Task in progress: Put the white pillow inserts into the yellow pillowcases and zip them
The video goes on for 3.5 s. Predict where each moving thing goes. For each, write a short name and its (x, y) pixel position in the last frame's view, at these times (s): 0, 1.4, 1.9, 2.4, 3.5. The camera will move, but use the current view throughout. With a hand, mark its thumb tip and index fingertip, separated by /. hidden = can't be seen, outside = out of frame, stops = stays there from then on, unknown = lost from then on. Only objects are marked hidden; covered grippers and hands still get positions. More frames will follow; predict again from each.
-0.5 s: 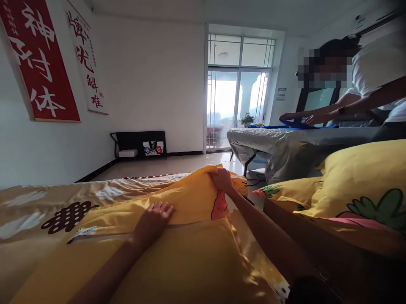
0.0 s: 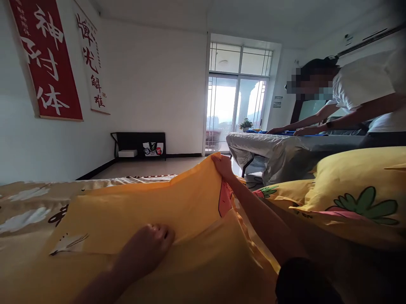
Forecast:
pillow in yellow pillowcase: (143, 241) (96, 205) (108, 252) (101, 250) (63, 253)
left hand: (158, 239)/(164, 243) (74, 136)/(62, 147) (118, 194)/(101, 209) (114, 182)/(105, 198) (169, 230)/(170, 227)

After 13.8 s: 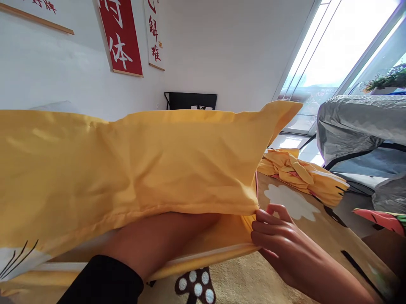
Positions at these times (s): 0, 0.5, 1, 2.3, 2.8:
pillow in yellow pillowcase: (130, 186) (117, 188) (116, 190) (146, 188) (147, 225)
right hand: (255, 236)/(261, 255) (251, 236)/(257, 250) (255, 211)/(249, 217) (237, 195)/(240, 204) (264, 267)/(268, 268)

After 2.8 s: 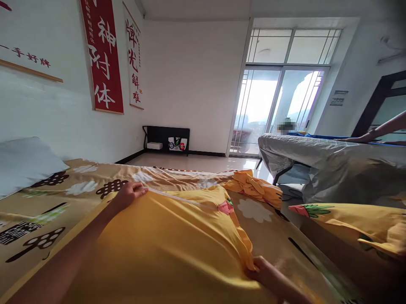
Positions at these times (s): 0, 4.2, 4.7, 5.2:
pillow in yellow pillowcase: (155, 249) (154, 166) (129, 239) (140, 235)
left hand: (148, 191)/(140, 196) (113, 113)/(109, 132) (165, 174)/(167, 174) (165, 196)/(165, 186)
right hand: (246, 259)/(250, 263) (193, 200)/(192, 187) unknown

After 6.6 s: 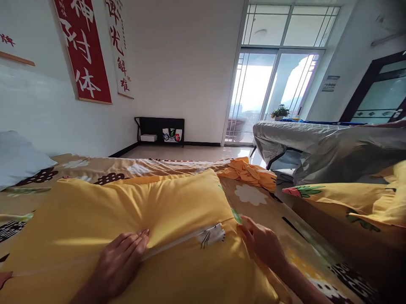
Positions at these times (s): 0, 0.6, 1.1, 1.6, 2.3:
pillow in yellow pillowcase: (136, 245) (142, 235) (159, 237) (156, 238) (154, 240)
left hand: (134, 253)/(152, 239) (142, 237)/(158, 223) (153, 229)/(159, 223) (171, 213)/(181, 202) (189, 204)/(188, 202)
right hand: (241, 225)/(239, 224) (195, 208)/(190, 209) (197, 214)/(190, 210) (217, 210)/(212, 206) (206, 200)/(202, 200)

